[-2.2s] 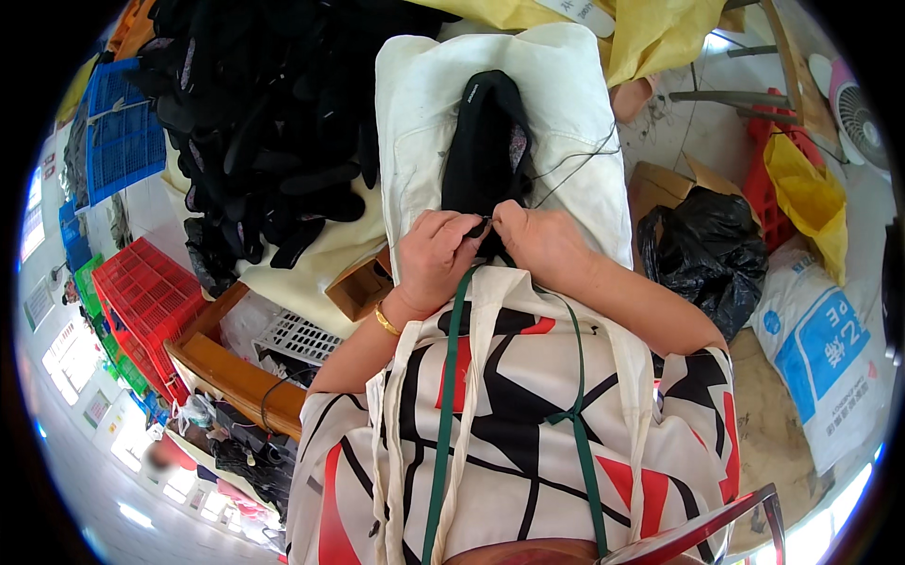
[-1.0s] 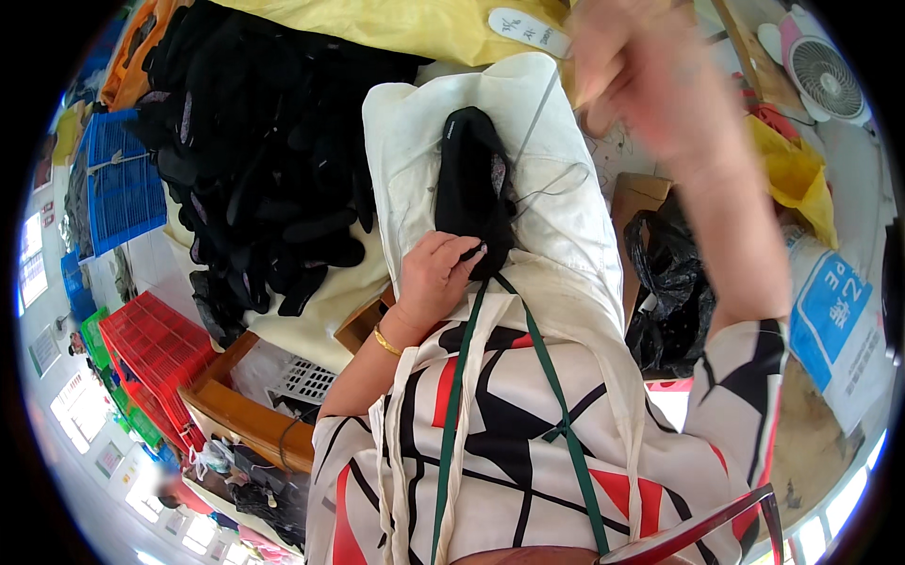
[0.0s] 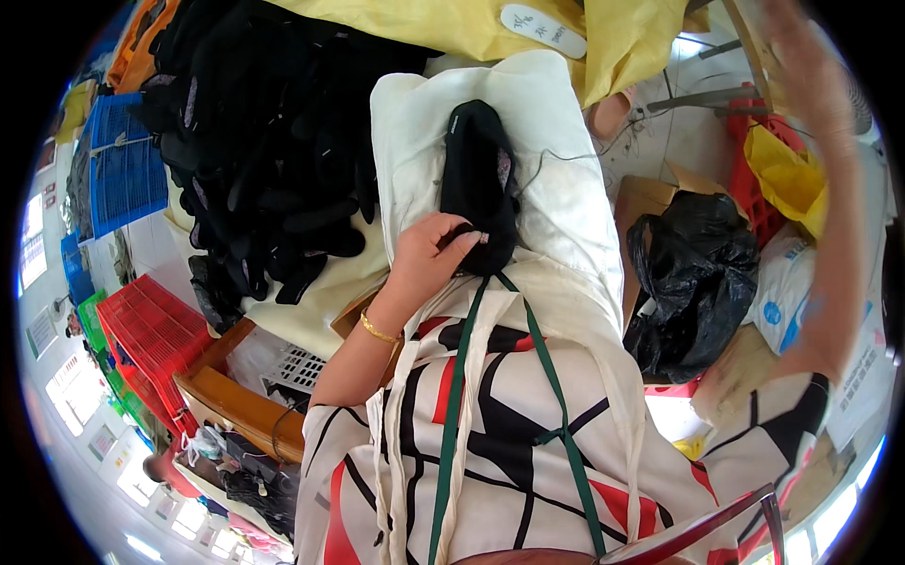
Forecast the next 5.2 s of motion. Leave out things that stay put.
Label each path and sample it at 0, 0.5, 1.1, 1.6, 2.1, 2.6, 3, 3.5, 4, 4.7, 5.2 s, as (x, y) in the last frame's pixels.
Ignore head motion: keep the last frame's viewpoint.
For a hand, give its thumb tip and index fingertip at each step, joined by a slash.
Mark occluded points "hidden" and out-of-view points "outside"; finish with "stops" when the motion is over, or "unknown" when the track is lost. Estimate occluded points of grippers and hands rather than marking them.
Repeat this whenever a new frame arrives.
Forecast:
black cloth shoe: (479, 181) (465, 184) (422, 209) (435, 192) (426, 191) (430, 192) (438, 192) (445, 201) (432, 194) (441, 205) (451, 202)
needle with dark thread: (535, 145) (534, 149) (568, 185) (497, 128) (479, 121) (474, 124) (439, 125) (460, 157) (449, 146) (466, 157) (504, 166)
left hand: (474, 241)/(466, 235) (465, 258)/(442, 238) (369, 160)/(385, 145) (398, 174)/(387, 169) (408, 189)/(393, 177) (408, 178)/(403, 183) (399, 163)/(398, 188) (400, 172)/(398, 192) (435, 169)/(389, 182) (408, 162)/(397, 179) (404, 170)/(384, 183)

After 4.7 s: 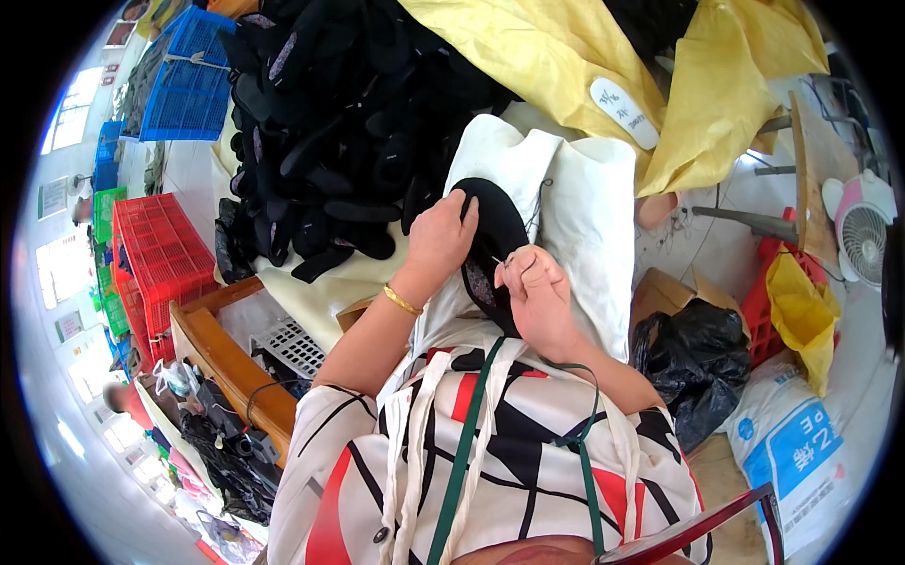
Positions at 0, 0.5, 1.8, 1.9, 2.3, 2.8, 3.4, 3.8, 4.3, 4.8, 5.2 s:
black cloth shoe: (491, 251) (501, 253) (489, 253) (489, 253) (497, 258) (487, 255) (504, 264) (505, 256) stops
needle with dark thread: (534, 226) (562, 244) (548, 216) (548, 214) (551, 212) (548, 219) (555, 214) (553, 241) (656, 254) (609, 208) (587, 172)
left hand: (476, 203)/(460, 213) (471, 209)/(448, 213) (465, 212)/(458, 225) (466, 212)/(461, 224) (467, 212)/(465, 222) (468, 209)/(469, 216) (471, 213)/(471, 218) (474, 211)/(469, 222) (476, 210)/(469, 220) (483, 230)/(481, 201) (487, 233)/(469, 197)
right hand: (530, 251)/(520, 271) (604, 287)/(597, 275) (488, 236)/(491, 231) (487, 236)/(490, 230) (494, 232)/(497, 230) (490, 234)/(496, 227) (482, 200)/(484, 200) (567, 156)/(558, 173) (855, 328)/(852, 319) (559, 231)/(556, 220) (548, 146)/(539, 161)

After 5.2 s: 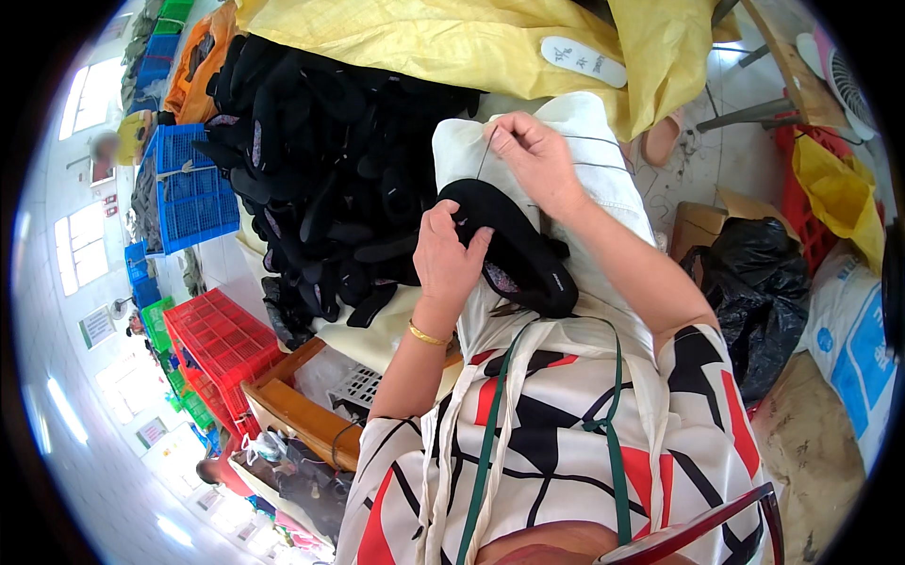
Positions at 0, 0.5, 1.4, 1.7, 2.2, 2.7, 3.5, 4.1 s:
black cloth shoe: (511, 247) (503, 249) (529, 279) (529, 279) (533, 276) (522, 277) (534, 270) (531, 271)
needle with dark thread: (544, 138) (503, 166) (602, 234) (619, 251) (632, 258) (621, 229) (683, 224) (686, 227)
left hand: (484, 232)/(453, 206) (468, 218)/(466, 187) (524, 236)/(532, 215) (550, 231)/(526, 238) (528, 226)/(522, 235) (516, 222)/(514, 228) (528, 223)/(525, 226) (533, 225)/(518, 218)
right hand: (496, 131)/(496, 148) (523, 155)/(527, 186) (628, 220)/(622, 219) (607, 276)/(610, 277) (670, 269)/(666, 249) (541, 221)/(540, 218) (851, 252)/(847, 257) (865, 272)/(858, 271)

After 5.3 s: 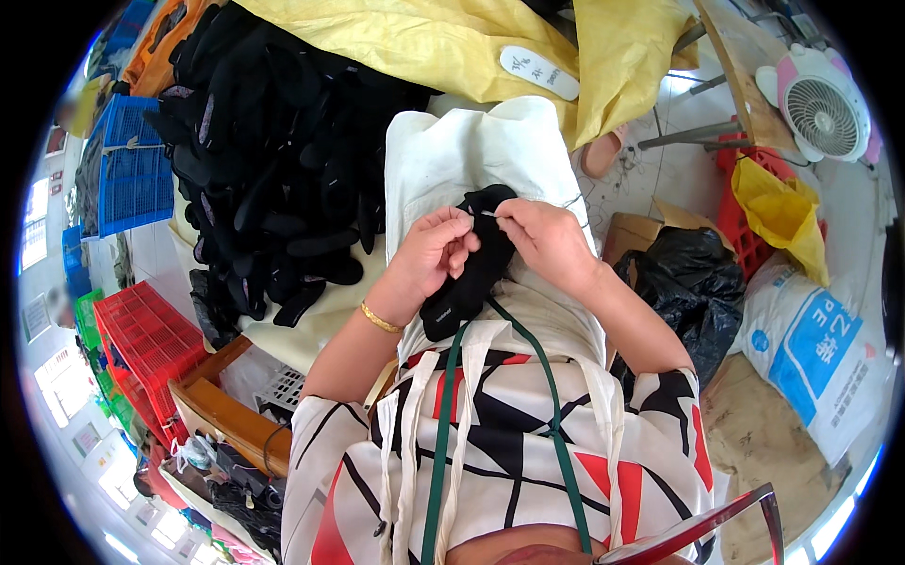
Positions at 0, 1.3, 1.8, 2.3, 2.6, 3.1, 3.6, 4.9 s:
needle with dark thread: (552, 210) (634, 211) (657, 194) (570, 204) (543, 212) (554, 209) hidden hidden
metal thread snips: hidden hidden hidden hidden hidden (493, 296) (494, 222) (488, 302)
left hand: (468, 218)/(469, 227) (473, 220)/(468, 216) (479, 213)/(474, 215) (472, 198)/(465, 199) (469, 197)/(467, 199) (474, 193)/(473, 196) (473, 199)/(473, 204) (502, 242)/(502, 230)
right hand: (506, 224)/(505, 217) (825, 240)/(820, 238) (855, 251)/(849, 257) (664, 197)/(660, 183) (526, 235)/(525, 230) (503, 311)/(516, 300) (492, 233)/(511, 221) (537, 245)/(539, 235)

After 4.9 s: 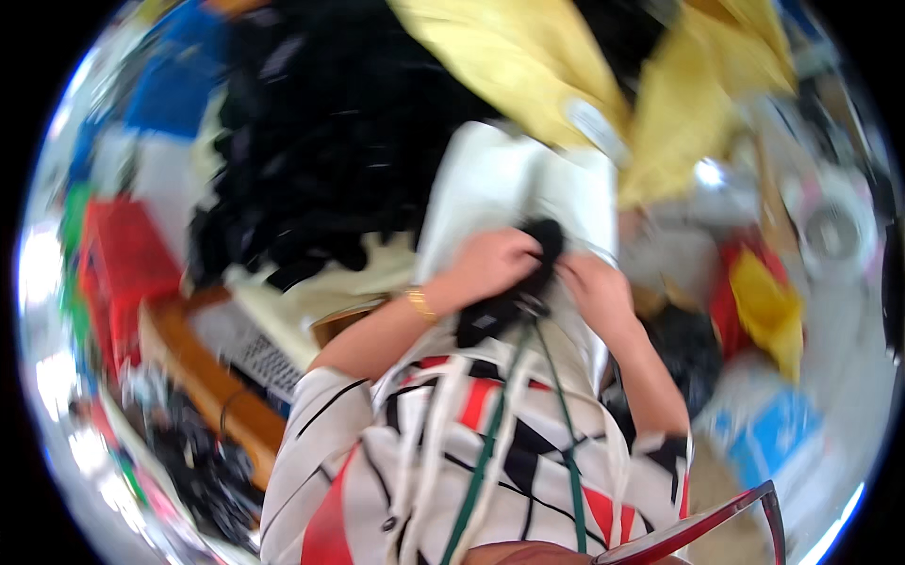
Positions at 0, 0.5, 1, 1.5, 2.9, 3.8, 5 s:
black cloth shoe: (512, 282) (512, 262) (475, 240) (477, 252) (480, 273) (519, 221) hidden
needle with dark thread: hidden hidden hidden (588, 246) (604, 259) (612, 260) (539, 151)
left hand: (535, 259)/(536, 248) (538, 243)/(521, 245) (479, 259)/(487, 247) (496, 267)/(495, 261) (494, 266)/(478, 274) (431, 234)/(520, 213) (450, 221)/(458, 221)
right hand: (566, 270)/(568, 263) (637, 235)/(634, 240) (561, 225)/(551, 234) (549, 257)/(545, 269) (542, 256)/(545, 253) (555, 245)/(553, 240) (593, 140)/(581, 148)

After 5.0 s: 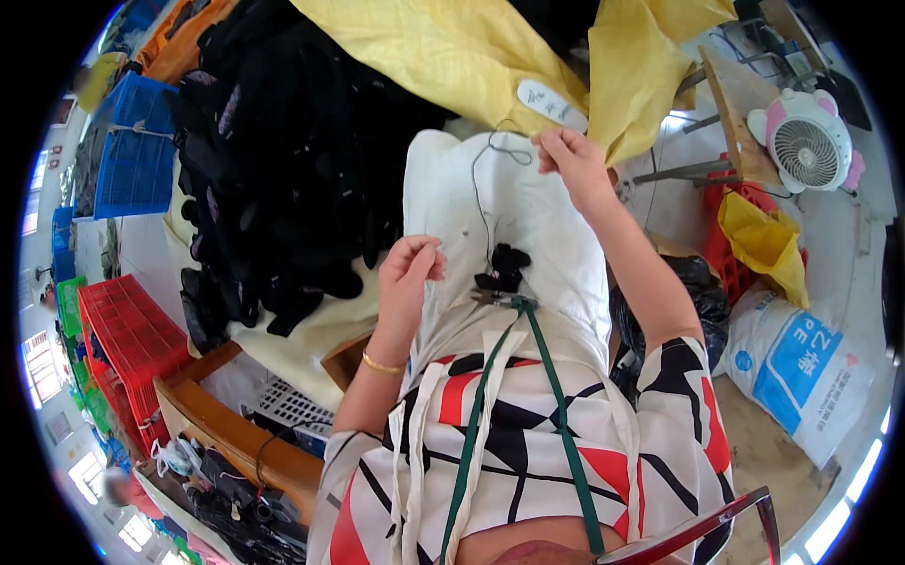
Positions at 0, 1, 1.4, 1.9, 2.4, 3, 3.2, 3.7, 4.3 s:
needle with dark thread: (498, 155) (555, 190) (548, 201) (556, 213) (560, 214) (555, 219) (553, 218) (552, 219) (540, 215)
small black fabric bow: (508, 258) (493, 238) (492, 255) (491, 284) (490, 287) (497, 298) (503, 302) (498, 288) (470, 259)
left hand: (431, 247)/(439, 244) (480, 225)/(476, 227) (487, 267)/(490, 247) (483, 280)/(495, 268) (488, 287)/(495, 272) (496, 302)/(498, 287) (499, 305)/(502, 291) (495, 299)/(493, 286) (457, 266)/(462, 253)
right hand: (547, 130)/(537, 141) (520, 245)/(519, 233) (514, 264)/(511, 254) (522, 284)/(514, 280) (523, 289)/(509, 282) (515, 294)/(508, 297) (514, 292)/(507, 282) (512, 283)/(507, 269) (609, 263)/(595, 263)

